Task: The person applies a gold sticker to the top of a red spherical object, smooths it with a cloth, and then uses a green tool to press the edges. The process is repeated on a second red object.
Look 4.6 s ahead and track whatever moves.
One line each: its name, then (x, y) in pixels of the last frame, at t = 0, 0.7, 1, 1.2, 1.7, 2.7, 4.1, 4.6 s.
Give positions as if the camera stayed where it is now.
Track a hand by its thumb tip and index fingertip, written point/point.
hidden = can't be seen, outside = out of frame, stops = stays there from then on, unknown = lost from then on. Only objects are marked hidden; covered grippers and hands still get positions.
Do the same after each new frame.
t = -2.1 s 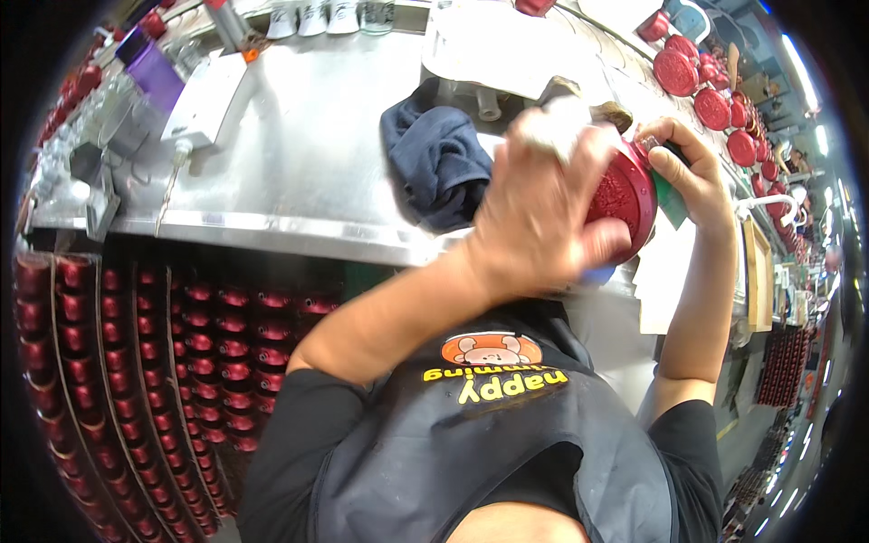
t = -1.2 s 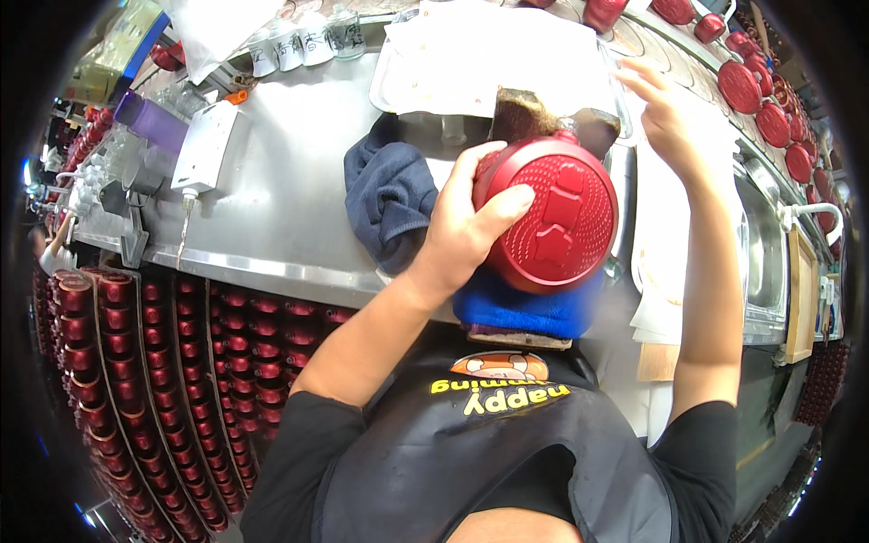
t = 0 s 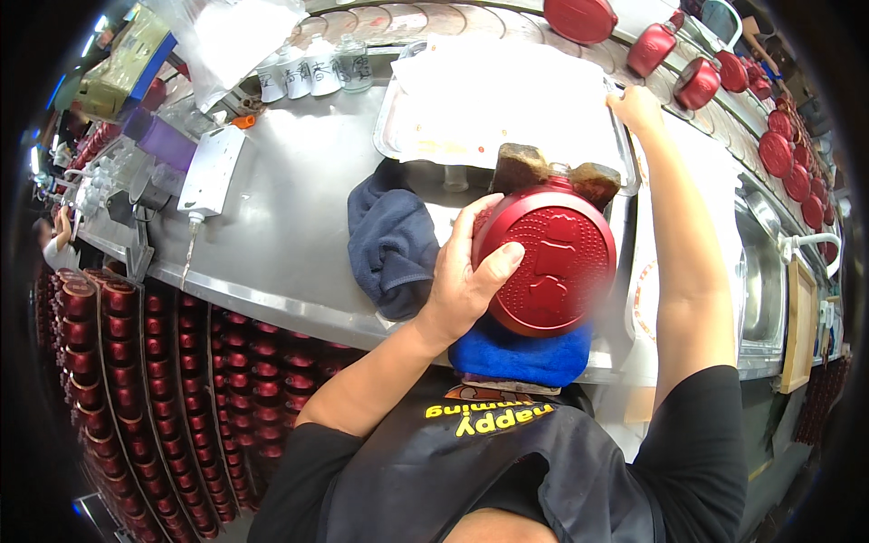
gold Chinese-character sticker: hidden (606, 293) (556, 275) stops
left hand: (518, 247)/(501, 199) (516, 234)/(496, 184) (547, 297)/(483, 195) (544, 303)/(484, 203) (538, 304)/(483, 206) (542, 308)/(486, 203) (534, 284)/(489, 195) (533, 280)/(490, 194)
right hand: (606, 96)/(627, 102) (636, 243)/(641, 229) (575, 236)/(584, 225) (573, 237)/(584, 226) (570, 235)/(583, 227) (568, 237)/(582, 229) (569, 297)/(615, 230) (558, 300)/(616, 227)

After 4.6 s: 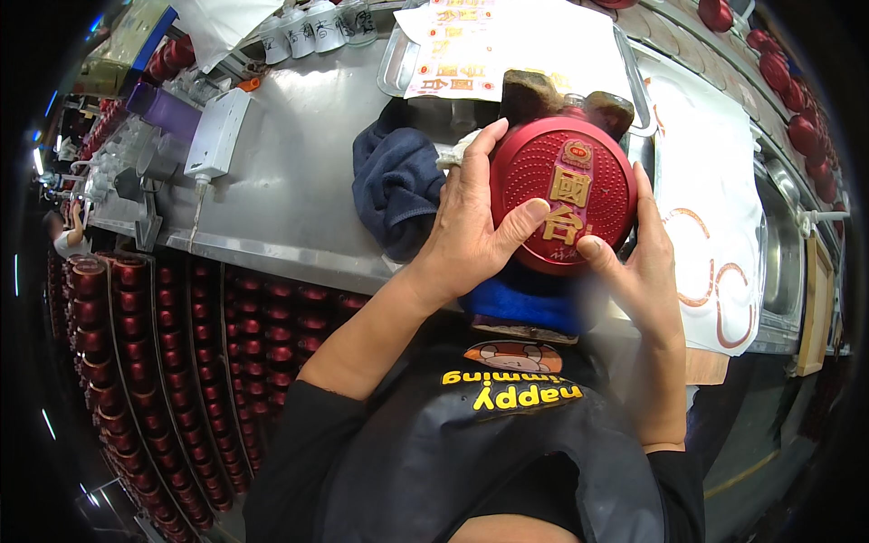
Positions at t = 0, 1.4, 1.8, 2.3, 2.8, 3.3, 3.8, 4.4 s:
green squeegee card: hidden (564, 252) (577, 222) (689, 259) hidden hidden hidden hidden
left hand: (547, 213)/(499, 128) (516, 297)/(523, 238) (515, 291)/(520, 239) (561, 249)/(576, 181) (519, 289)/(542, 259) (521, 294)/(540, 258) (523, 295)/(542, 258) (516, 291)/(537, 261)
right hand: (574, 239)/(633, 167) (577, 270)/(575, 258) (580, 226)/(588, 213) (692, 260)/(695, 233) (676, 254)/(661, 230) (666, 279)/(652, 261) (665, 282)/(651, 266) (661, 274)/(650, 260)

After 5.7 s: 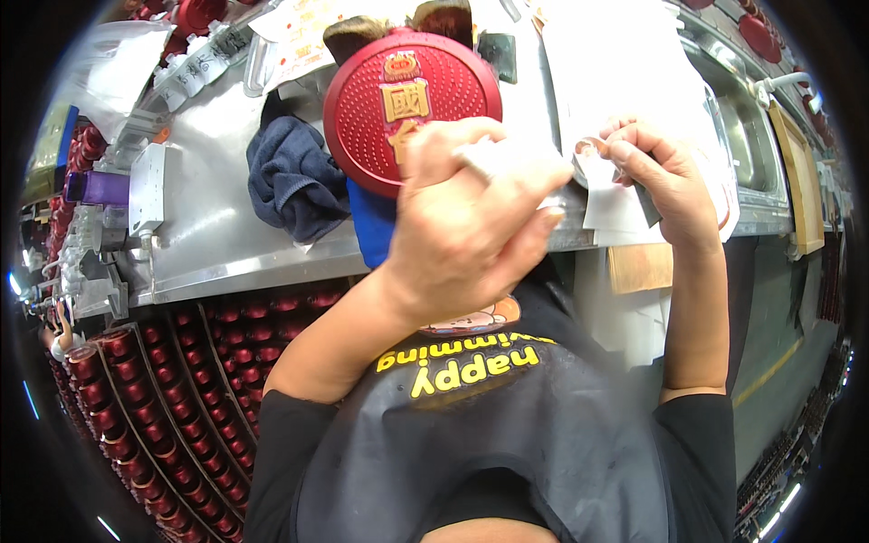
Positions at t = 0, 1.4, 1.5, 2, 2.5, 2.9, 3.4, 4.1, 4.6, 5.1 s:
curved gold sticker strip: (589, 145) (520, 148) (503, 146) (399, 58) (395, 64) (393, 66) (392, 68) (393, 68) (393, 69) (388, 77)
green squeegee card: (648, 204) (601, 124) (595, 136) hidden hidden hidden hidden hidden hidden (479, 40)
left hand: (543, 219)/(564, 173) (530, 172)/(516, 162) (494, 167)/(487, 166) (377, 59)/(360, 67) (373, 66)/(355, 75) (368, 68)/(350, 77) (366, 69)/(350, 79) (366, 74)/(350, 83) (371, 75)/(352, 84) (369, 77)/(360, 90)
right hand: (611, 151)/(600, 154) (540, 158)/(559, 144) (537, 161)/(557, 157) (442, 49)/(465, 44) (466, 82)/(450, 39) (475, 87)/(462, 50) (470, 97)/(439, 56) (460, 91)/(435, 48) (461, 89)/(433, 46) (460, 87)/(426, 48)

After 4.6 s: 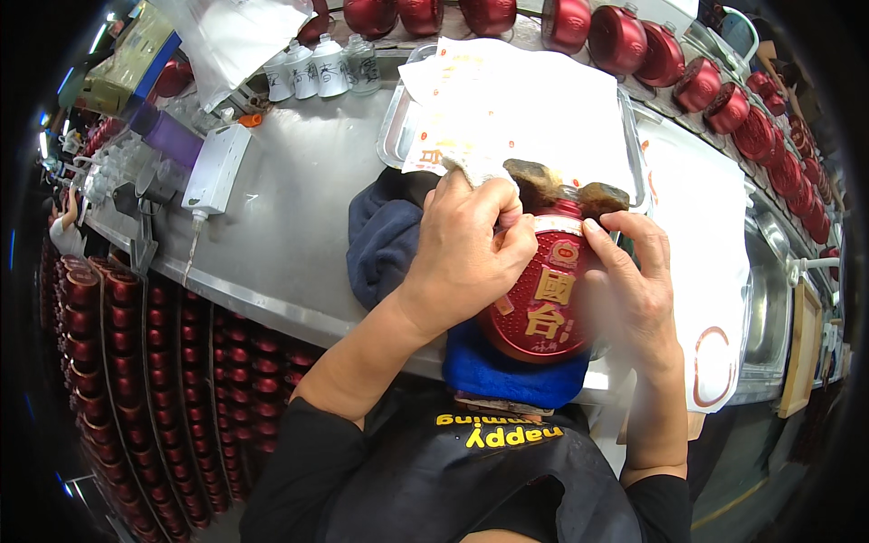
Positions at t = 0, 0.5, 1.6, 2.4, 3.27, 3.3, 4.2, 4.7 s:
curved gold sticker strip: (542, 223) (532, 225) (516, 243) (515, 245) (512, 251) (511, 252) (524, 232) (534, 227)
left hand: (525, 223)/(506, 224) (521, 222)/(505, 227) (499, 280)/(501, 218) (501, 287)/(509, 219) (500, 304)/(496, 219) (493, 299)/(496, 220) (515, 305)/(508, 241) (528, 305)/(518, 236)
right hand: (586, 268)/(585, 225) (586, 266)/(580, 224) (581, 262)/(565, 219) stops

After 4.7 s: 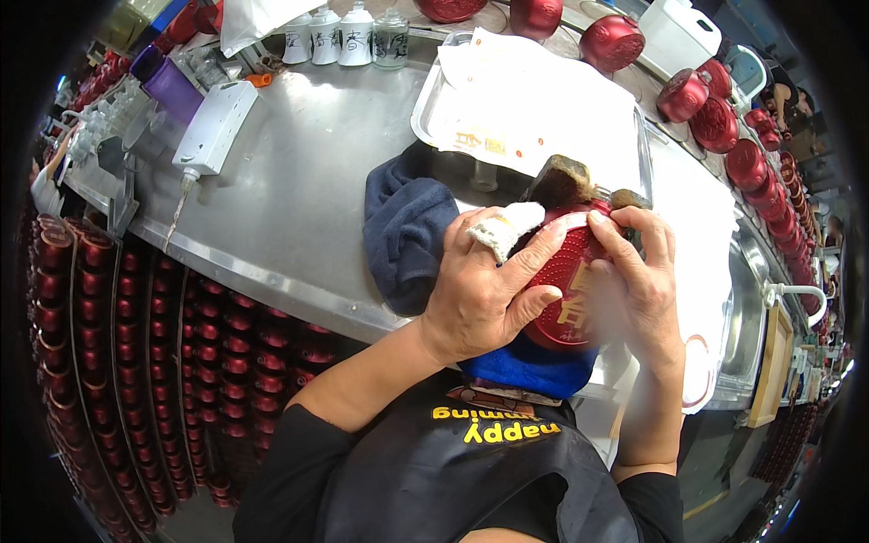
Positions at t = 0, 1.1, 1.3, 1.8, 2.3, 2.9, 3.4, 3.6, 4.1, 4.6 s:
curved gold sticker strip: (566, 221) (537, 240) (536, 241) (534, 243) (533, 241) (531, 244) (541, 232) (541, 234) (540, 240) (536, 243)
left hand: (560, 294)/(553, 228) (529, 325)/(509, 253) (519, 304)/(506, 263) (523, 321)/(510, 260) (511, 311)/(508, 268) (512, 300)/(507, 280) (526, 294)/(508, 300) (524, 294)/(505, 299) (523, 297)/(506, 303) (522, 303)/(510, 301)
right hand: (598, 263)/(595, 220) (600, 257)/(594, 218) (600, 255)/(595, 218) (601, 253)/(596, 218) (600, 255)/(595, 218) (598, 254)/(596, 218) (596, 260)/(593, 217) (594, 264)/(591, 215) (579, 269)/(563, 223) (578, 264)/(558, 225)

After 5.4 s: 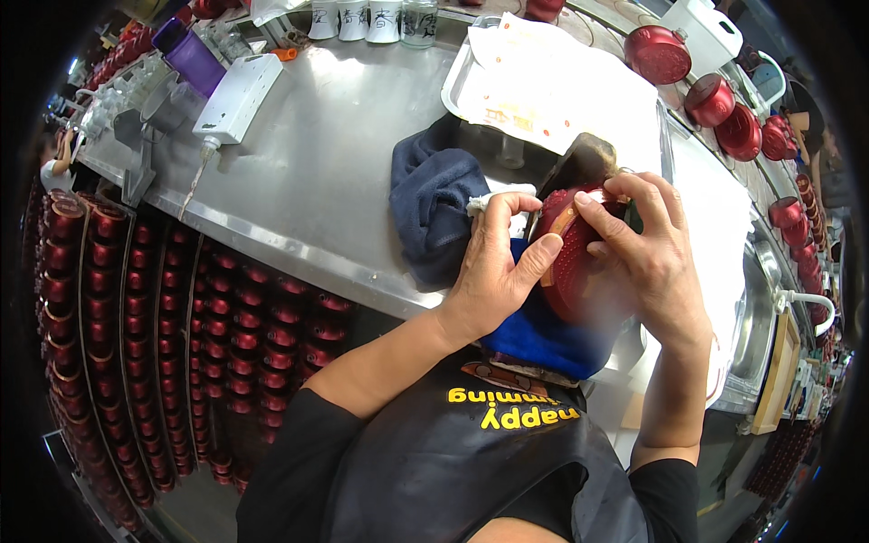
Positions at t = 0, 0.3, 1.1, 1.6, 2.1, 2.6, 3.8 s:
curved gold sticker strip: (563, 220) (563, 220) (576, 207) (567, 212) stops
green squeegee card: (633, 217) (632, 218) (656, 229) hidden hidden hidden hidden
left hand: (558, 243)/(533, 206) (563, 246)/(533, 206) (565, 201)/(557, 185) (557, 207)/(563, 186) (557, 230)/(556, 185) (566, 248)/(551, 189) (550, 271)/(541, 188)
right hand: (602, 243)/(586, 202) (604, 244)/(587, 200) (621, 255)/(622, 201) (621, 258)/(628, 204) (622, 252)/(629, 200) stops

